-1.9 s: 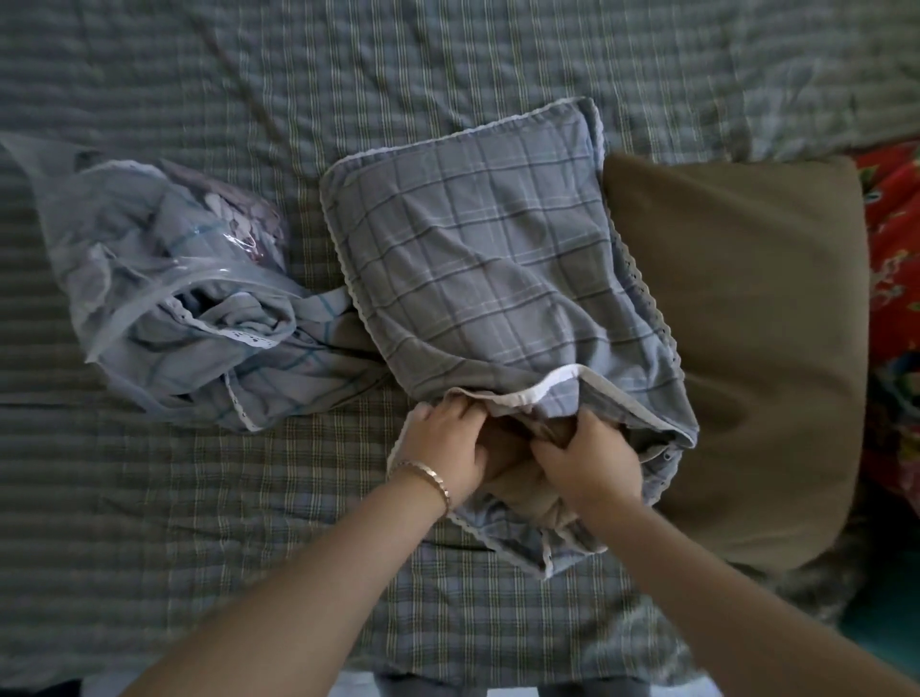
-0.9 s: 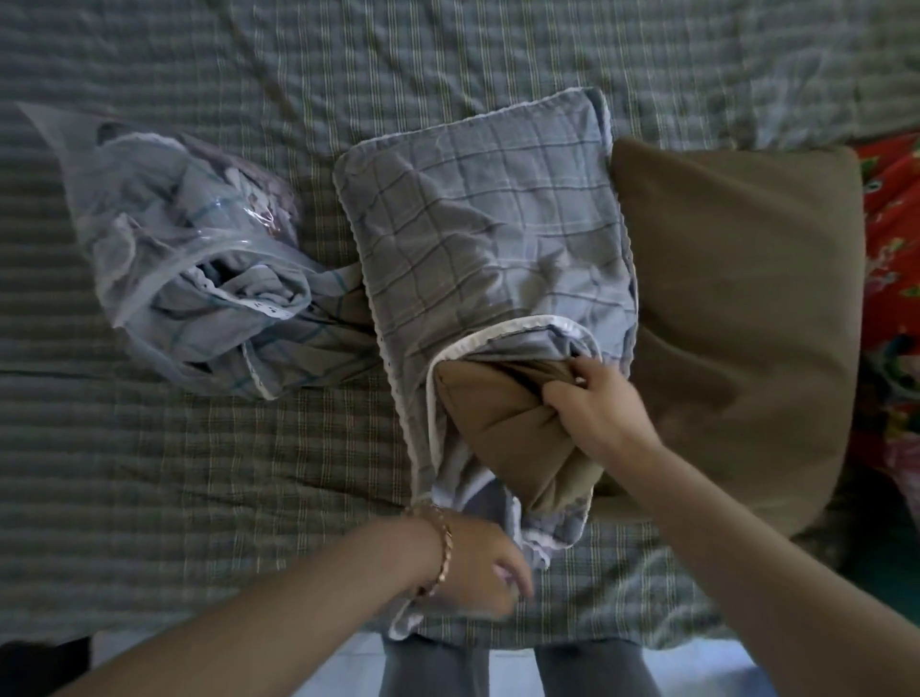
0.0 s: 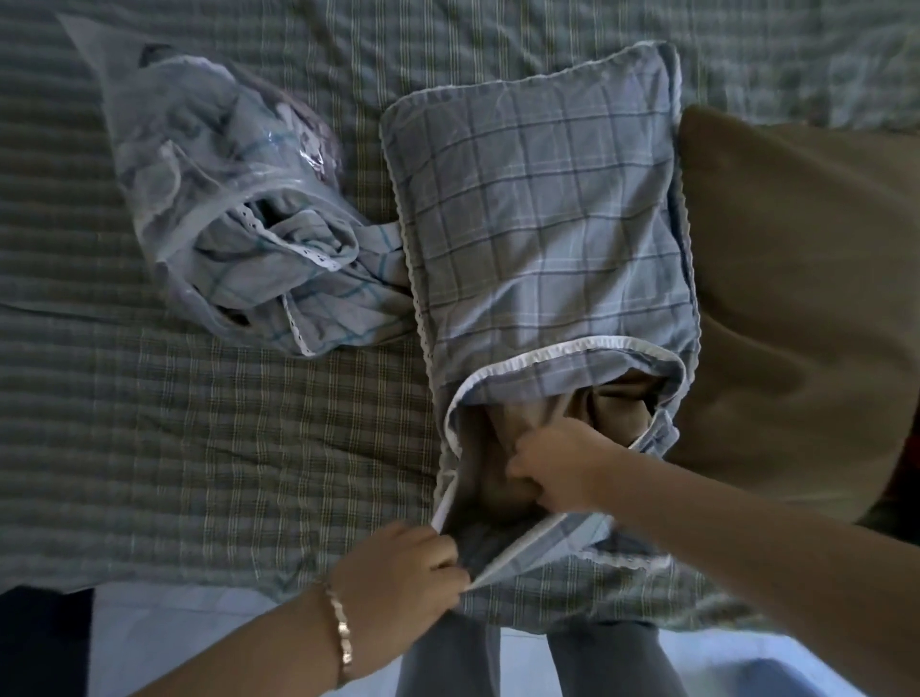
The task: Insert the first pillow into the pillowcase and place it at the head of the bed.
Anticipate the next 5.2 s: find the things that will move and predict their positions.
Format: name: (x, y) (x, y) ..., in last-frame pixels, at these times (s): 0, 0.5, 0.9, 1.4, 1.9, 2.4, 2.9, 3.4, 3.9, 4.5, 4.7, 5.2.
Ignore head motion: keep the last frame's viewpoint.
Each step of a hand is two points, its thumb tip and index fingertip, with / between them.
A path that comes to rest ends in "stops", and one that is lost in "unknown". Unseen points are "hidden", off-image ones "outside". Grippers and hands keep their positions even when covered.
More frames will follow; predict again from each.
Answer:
gray plaid pillowcase with lace trim: (546, 287) (534, 281) (549, 300) (606, 287) (571, 303) (567, 287) (597, 289) (600, 285) (586, 285) (591, 303) (585, 306) (568, 308)
brown pillow: (553, 424) (531, 430) (549, 424) (589, 435) hidden hidden hidden hidden hidden hidden hidden hidden
left hand: (446, 606)/(452, 615) (432, 570)/(456, 565) (609, 471)/(601, 465) (727, 506)/(731, 494) (492, 399)/(475, 421) (694, 403)/(708, 349) (734, 420)/(726, 408) (743, 405)/(735, 397) (728, 391)/(697, 413) (536, 458)/(538, 448) (533, 441)/(529, 439) (448, 436)/(430, 425)
right hand: (525, 479)/(502, 461) (494, 492)/(489, 498) (736, 534)/(745, 544) (779, 552)/(789, 564) (696, 395)/(715, 405) (696, 439)/(698, 433) (736, 399)/(714, 413) (742, 407)/(720, 421) (734, 416)/(720, 430) (576, 474)/(569, 414) (557, 500)/(556, 464) (613, 450)/(611, 428)

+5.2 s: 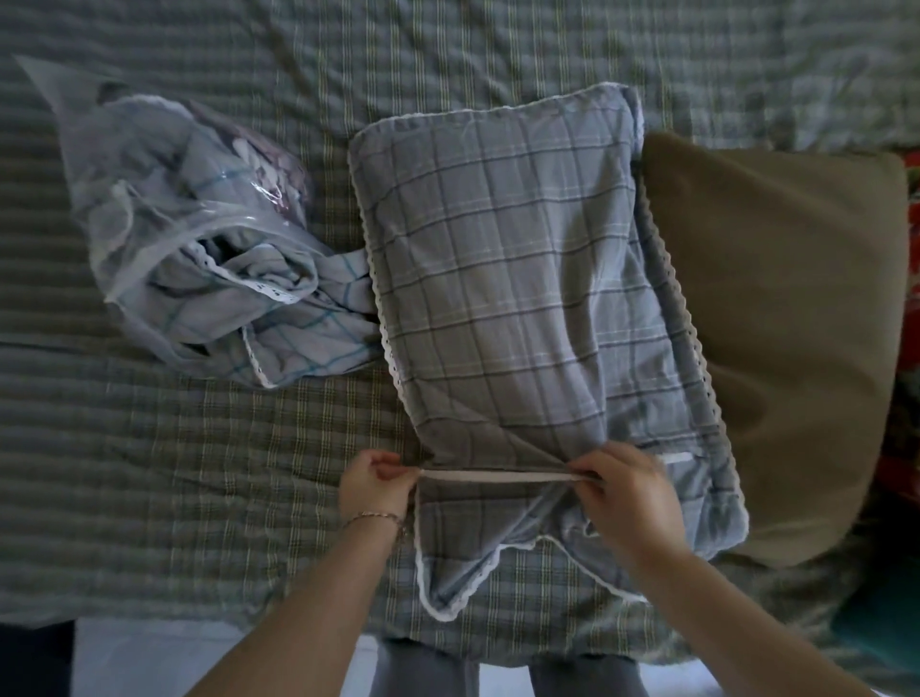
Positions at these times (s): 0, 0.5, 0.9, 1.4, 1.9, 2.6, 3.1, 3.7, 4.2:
gray plaid pillowcase with lace trim: (532, 338) (523, 341) (473, 439) outside outside outside outside outside outside
left hand: (414, 467)/(397, 456) (491, 443)/(486, 450) (375, 384)/(356, 405) outside outside outside outside outside outside
right hand: (577, 482)/(574, 460) (598, 445)/(627, 459) (655, 432)/(641, 471) outside outside outside outside/(68, 408) outside/(22, 477) outside/(80, 245)

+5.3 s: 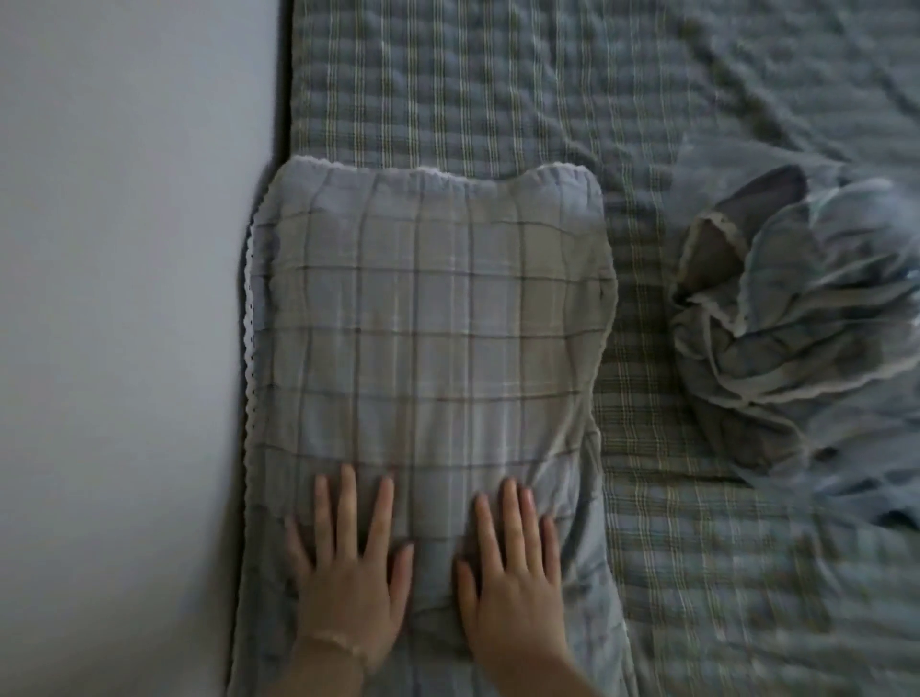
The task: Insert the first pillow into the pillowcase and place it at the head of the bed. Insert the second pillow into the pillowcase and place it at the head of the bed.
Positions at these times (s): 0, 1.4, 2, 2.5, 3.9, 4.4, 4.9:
clear plastic bag of linens: (805, 323) (767, 319) (746, 358) (841, 371) (852, 402) stops
left hand: (407, 524)/(389, 464) outside (918, 458)/(879, 384) outside unknown
right hand: (457, 549)/(474, 490) outside outside outside unknown

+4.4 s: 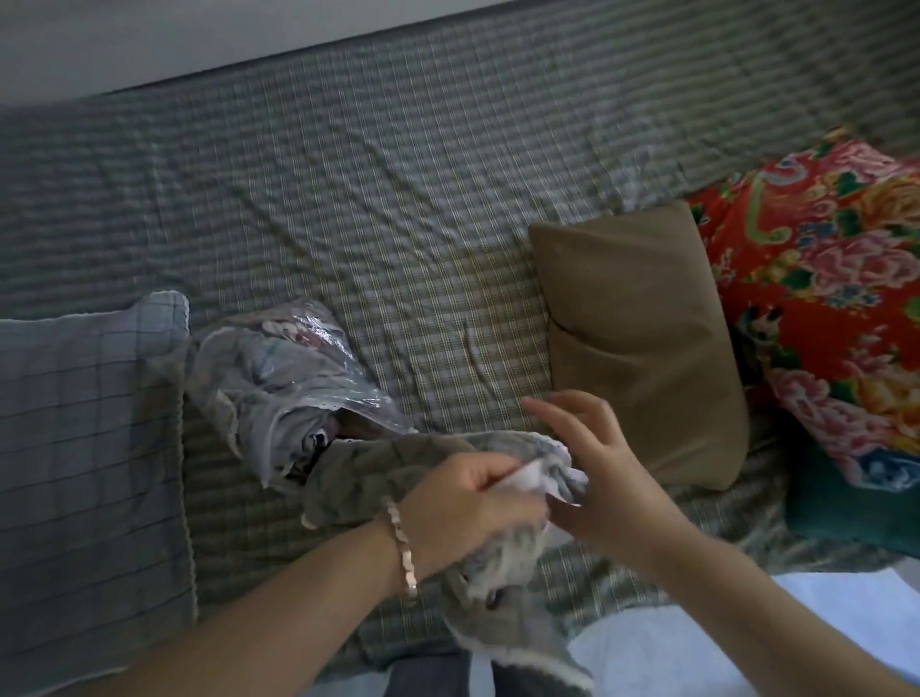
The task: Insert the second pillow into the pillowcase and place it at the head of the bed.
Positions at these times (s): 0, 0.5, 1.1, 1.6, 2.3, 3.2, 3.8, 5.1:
gray pillowcase with teal checks: (482, 525) (503, 461) (457, 519) (506, 481) (461, 368) (526, 380) (483, 381) (464, 371)
brown pillow: (640, 338) (640, 338) (640, 338) (640, 338) (640, 338) (647, 351) (642, 457) (641, 429)
left hand: (559, 504)/(558, 515) (377, 391)/(413, 389) (428, 455)/(437, 454) (427, 442)/(435, 400) (402, 330)/(399, 283) (494, 362)/(481, 324) (546, 456)/(537, 406) (432, 353)/(431, 303)
right hand: (526, 498)/(509, 417) (568, 427)/(567, 389) (498, 493)/(494, 460) (608, 451)/(569, 417) (532, 447)/(500, 402) (690, 362)/(671, 363) (636, 380)/(676, 360) (676, 425)/(653, 418)

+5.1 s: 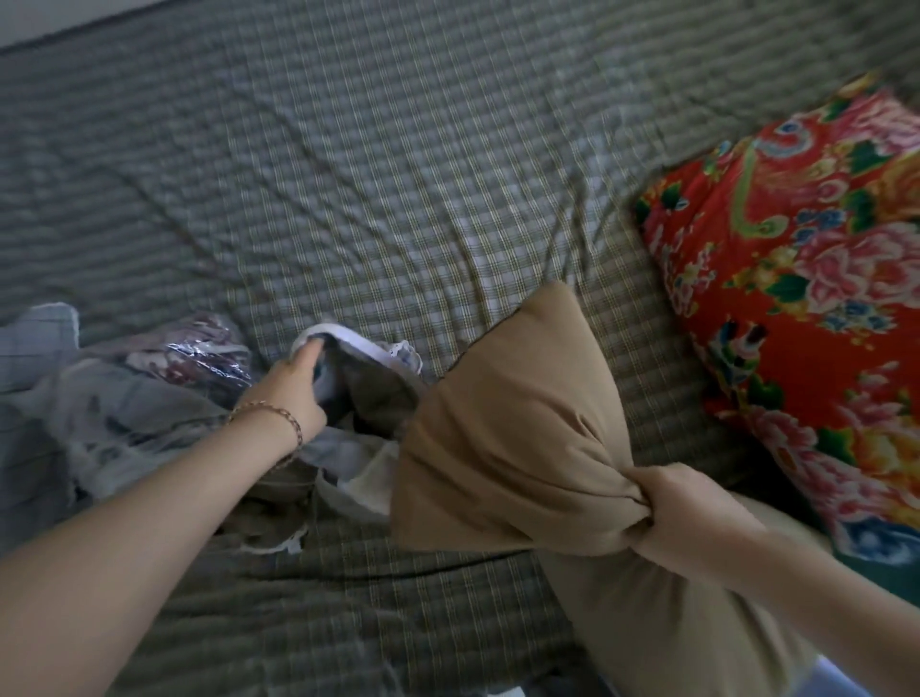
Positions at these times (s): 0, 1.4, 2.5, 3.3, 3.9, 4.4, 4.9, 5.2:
gray pillowcase with teal checks: (359, 424) (432, 465) (430, 391) (439, 382) (499, 376) (538, 371) (491, 442) (481, 433)
brown pillow: (575, 503) (637, 620) (484, 608) (491, 608) (745, 593) (619, 603) (518, 624) (518, 624)
left hand: (313, 406)/(315, 337) outside/(508, 651) (440, 462)/(452, 458) (475, 452)/(476, 440) (631, 553)/(635, 548) (465, 450)/(472, 437) (406, 528)/(405, 492) (439, 436)/(430, 425)
right hand: (611, 513)/(585, 498) (576, 497)/(564, 497) (461, 535)/(536, 489) (493, 535)/(555, 479) (576, 518)/(609, 416) (582, 472)/(598, 460) (557, 550)/(571, 525) (552, 486)/(551, 441)

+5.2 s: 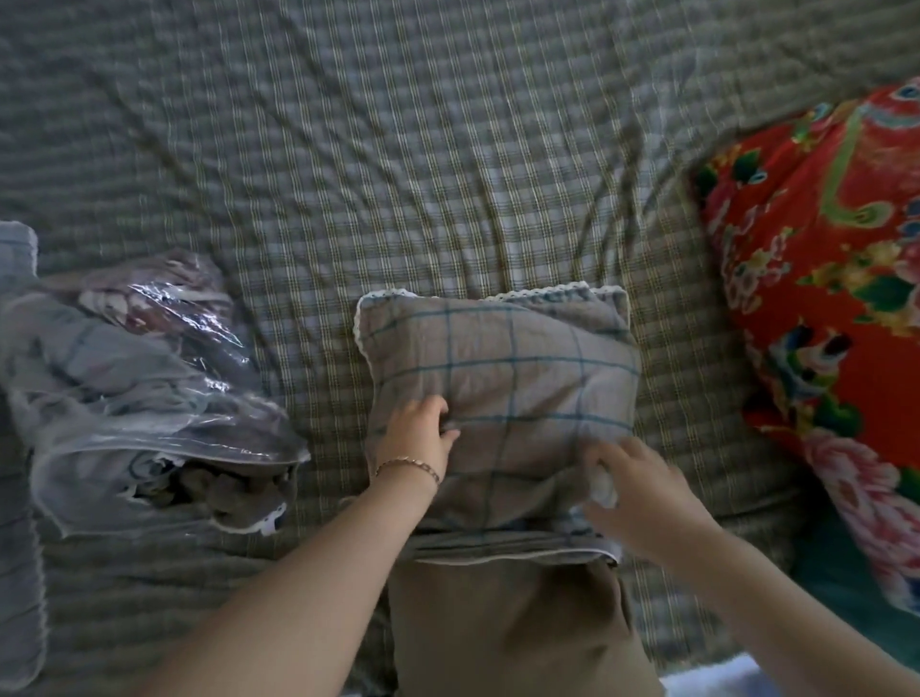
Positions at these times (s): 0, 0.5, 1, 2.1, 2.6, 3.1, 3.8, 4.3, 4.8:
gray pillowcase with teal checks: (499, 424) (508, 434) (511, 426) (467, 406) (466, 456) (464, 431) (436, 421) (502, 363) (498, 370)
brown pillow: (515, 629) (515, 629) (515, 629) (515, 629) (515, 629) (568, 654) (552, 688) (575, 568) (575, 568)
left hand: (451, 421)/(442, 407) (489, 374)/(487, 371) (502, 333)/(501, 326) (461, 570)/(446, 573) (396, 663)/(401, 662) (394, 438)/(362, 442) (615, 363)/(608, 364) (446, 369)/(426, 352) (483, 421)/(468, 408)
right hand: (575, 494)/(577, 442) (591, 552)/(601, 549) (601, 446)/(575, 470) (602, 493)/(597, 479) (613, 557)/(618, 516) (414, 626)/(444, 602) (649, 642)/(603, 602) (569, 362)/(575, 340) (584, 421)/(591, 420)

